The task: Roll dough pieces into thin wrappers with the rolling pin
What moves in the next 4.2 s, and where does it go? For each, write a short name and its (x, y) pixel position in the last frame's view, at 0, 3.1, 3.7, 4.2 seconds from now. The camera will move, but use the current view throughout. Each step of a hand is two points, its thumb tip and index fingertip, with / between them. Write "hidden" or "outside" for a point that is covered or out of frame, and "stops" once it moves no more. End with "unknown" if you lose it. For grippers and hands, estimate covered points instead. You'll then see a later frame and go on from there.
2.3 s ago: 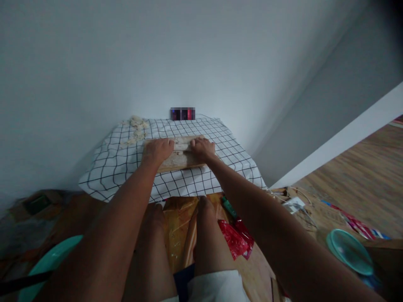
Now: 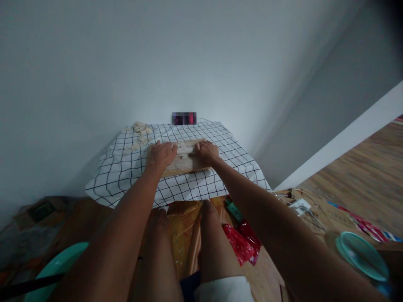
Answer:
pale wooden rolling pin: (186, 150) (185, 156) (177, 152) (179, 151)
flattened dough piece: (185, 148) (183, 150) (178, 152) (179, 155)
left hand: (175, 145)/(172, 148) (174, 159)/(174, 152) (167, 157)/(169, 152) (169, 147)/(168, 143)
right hand: (197, 144)/(198, 148) (198, 151)/(196, 156) (193, 147)/(191, 148) (189, 142)/(189, 143)

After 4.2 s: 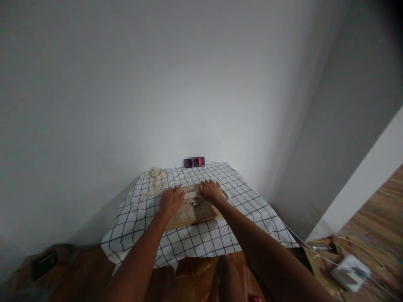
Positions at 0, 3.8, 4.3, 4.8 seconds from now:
left hand: (183, 192)/(182, 187) (182, 195)/(181, 190) (182, 202)/(183, 193) (181, 197)/(182, 190)
right hand: (201, 186)/(201, 186) (203, 191)/(204, 195) (203, 195)/(203, 198) (202, 192)/(203, 195)

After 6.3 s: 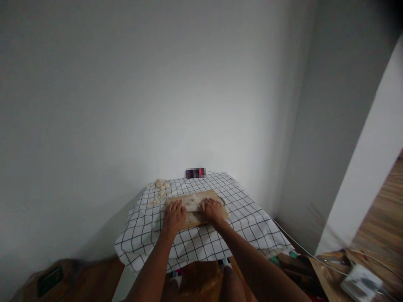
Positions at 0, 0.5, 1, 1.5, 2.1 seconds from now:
right hand: (203, 202)/(203, 205) (204, 200)/(204, 204) (203, 203)/(203, 206) (204, 197)/(205, 201) (203, 192)/(204, 195)

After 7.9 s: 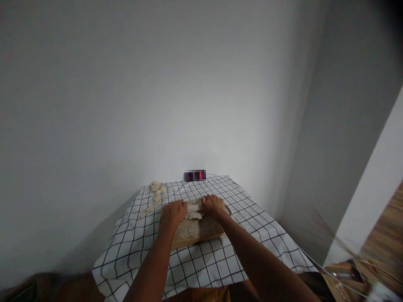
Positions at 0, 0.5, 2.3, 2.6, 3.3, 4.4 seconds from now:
right hand: (205, 198)/(205, 202) (205, 201)/(205, 205) (204, 197)/(206, 202) (204, 201)/(205, 203) (206, 207)/(208, 212) (202, 192)/(204, 195)

